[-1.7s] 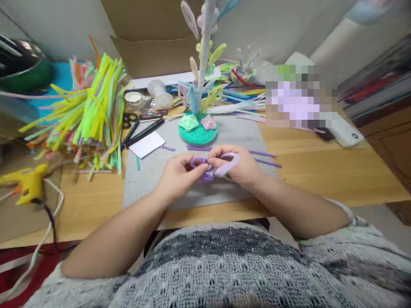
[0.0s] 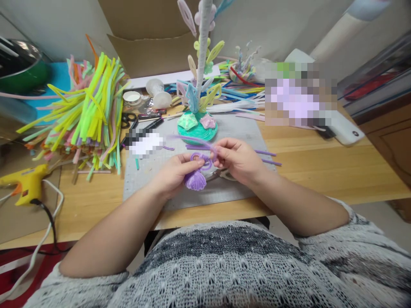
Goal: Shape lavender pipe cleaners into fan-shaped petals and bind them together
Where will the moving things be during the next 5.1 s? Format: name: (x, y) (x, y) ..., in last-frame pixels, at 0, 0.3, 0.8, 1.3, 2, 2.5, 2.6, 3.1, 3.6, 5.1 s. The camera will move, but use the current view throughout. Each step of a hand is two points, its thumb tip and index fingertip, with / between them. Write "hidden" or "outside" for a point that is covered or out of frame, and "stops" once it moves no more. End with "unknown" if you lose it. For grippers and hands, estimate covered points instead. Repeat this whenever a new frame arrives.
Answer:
left hand: (209, 161)/(209, 162) (207, 157)/(208, 157) (208, 161)/(208, 162) (207, 160)/(200, 163) (209, 162)/(205, 166) (208, 161)/(205, 167) (208, 162)/(204, 167) (208, 161)/(202, 167) stops
right hand: (214, 149)/(214, 151) (213, 147)/(212, 143) (208, 153)/(211, 153) (204, 157)/(207, 159) (201, 159)/(208, 163) (202, 159)/(209, 164) (202, 158)/(210, 164) (205, 156)/(210, 164) (203, 157)/(208, 159) (205, 161)/(211, 160)

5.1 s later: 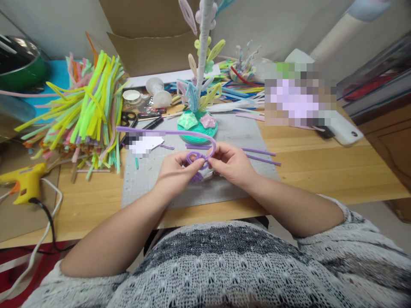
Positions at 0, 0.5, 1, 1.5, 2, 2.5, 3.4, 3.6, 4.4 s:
left hand: (207, 161)/(200, 167) (211, 161)/(203, 169) (208, 162)/(204, 169) (208, 162)/(199, 170) (206, 159)/(201, 166) (201, 169)/(195, 173) (196, 149)/(194, 158) (197, 149)/(195, 156) (202, 155)/(203, 152)
right hand: (205, 161)/(210, 160) (211, 164)/(212, 167) (206, 161)/(210, 164) (203, 161)/(208, 165) (204, 157)/(209, 163) (193, 182)/(187, 183) (216, 163)/(235, 176) (215, 162)/(232, 175) (215, 168)/(231, 183)

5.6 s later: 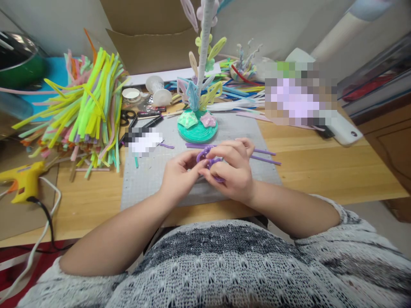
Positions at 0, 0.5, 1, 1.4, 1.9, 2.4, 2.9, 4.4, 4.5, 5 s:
lavender pipe cleaner fan petal piece: (207, 158) (203, 167) (207, 168) (209, 163) (209, 164) (209, 168) (208, 168) (206, 167) (206, 167) (202, 159)
left hand: (209, 161)/(209, 156) (200, 158)/(202, 154) (205, 159)/(204, 156) (204, 152)/(206, 154) (206, 154)/(208, 157) (207, 158)/(206, 158) (206, 155)/(203, 156) (208, 157)/(209, 158) (207, 157)/(208, 158) (206, 159)/(201, 160)
right hand: (203, 169)/(215, 176) (206, 150)/(205, 152) (208, 152)/(208, 152) (215, 138)/(221, 143) (213, 146)/(209, 144) (206, 159)/(206, 159) (206, 166)/(204, 162) (201, 161)/(207, 160) (201, 161)/(207, 158) (209, 157)/(209, 155)

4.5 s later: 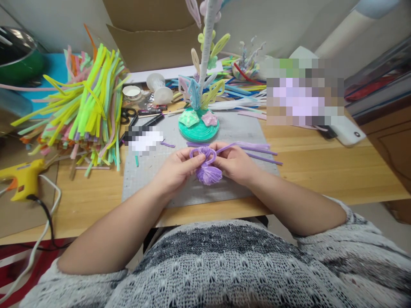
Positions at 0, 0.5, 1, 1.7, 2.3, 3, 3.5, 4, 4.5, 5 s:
lavender pipe cleaner fan petal piece: (207, 166) (203, 158) (203, 160) (208, 166) (204, 168) (200, 163) (200, 163) (199, 158) (201, 160) (200, 177)
left hand: (209, 156)/(210, 157) (207, 158)/(203, 159) (209, 160)/(206, 158) (212, 160)/(213, 157) (209, 157)/(211, 159) (209, 157)/(205, 157) (210, 158)/(205, 162) (207, 159)/(206, 162) (210, 161)/(206, 161) (210, 168)/(207, 177)
right hand: (202, 160)/(208, 157) (210, 156)/(211, 155) (209, 156)/(211, 160) (208, 152)/(208, 154) (216, 147)/(218, 154) (216, 145)/(219, 148) (219, 145)/(221, 148) (207, 155)/(210, 155) (206, 158)/(211, 159) (212, 167)/(205, 161)

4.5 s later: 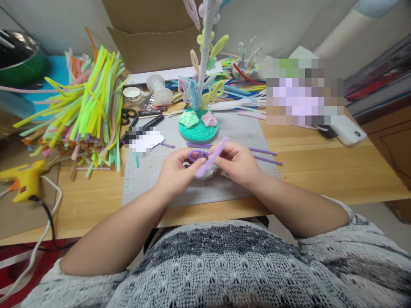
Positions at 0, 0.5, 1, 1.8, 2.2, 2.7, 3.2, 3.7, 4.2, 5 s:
lavender pipe cleaner fan petal piece: (200, 160) (200, 177) (206, 174) (213, 166) (214, 165) (213, 167) (214, 171) (209, 168) (212, 166) (201, 146)
left hand: (210, 162)/(206, 162) (209, 168)/(207, 177) (212, 160)/(203, 161) (209, 160)/(204, 160) (212, 163)/(205, 165) (209, 159)/(201, 156) (206, 156)/(198, 159) (207, 160)/(199, 157) (209, 164)/(203, 161) (205, 162)/(202, 163)
right hand: (206, 158)/(210, 159) (212, 167)/(204, 161) (208, 153)/(211, 157) (208, 156)/(211, 158) (209, 155)/(213, 156) (206, 161)/(206, 160) (205, 164)/(209, 167) (205, 167)/(205, 167) (210, 168)/(205, 170) (219, 154)/(217, 145)

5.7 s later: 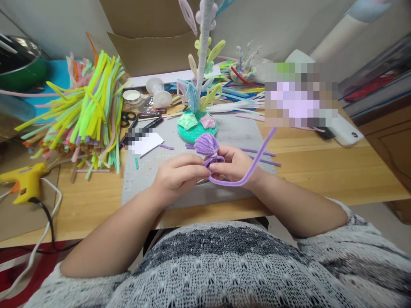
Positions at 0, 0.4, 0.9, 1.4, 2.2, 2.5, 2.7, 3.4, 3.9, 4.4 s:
lavender pipe cleaner fan petal piece: (210, 154) (217, 147) (217, 150) (219, 150) (205, 140) (204, 143) (206, 144) (211, 149) (210, 148) (214, 152)
left hand: (206, 174)/(211, 178) (210, 167)/(206, 160) (210, 166)/(205, 163) (208, 163)/(204, 165) (196, 152)/(193, 155) (195, 152)/(192, 159) (197, 153)/(193, 159) (200, 158)/(195, 161) stops
right hand: (208, 168)/(205, 161) (210, 158)/(209, 156) (208, 161)/(208, 158) (207, 162)/(206, 162) (230, 163)/(226, 163) (280, 119)/(282, 110) (283, 121)/(285, 114) (223, 158)/(212, 152) (240, 159)/(229, 153) (227, 184)/(213, 188)

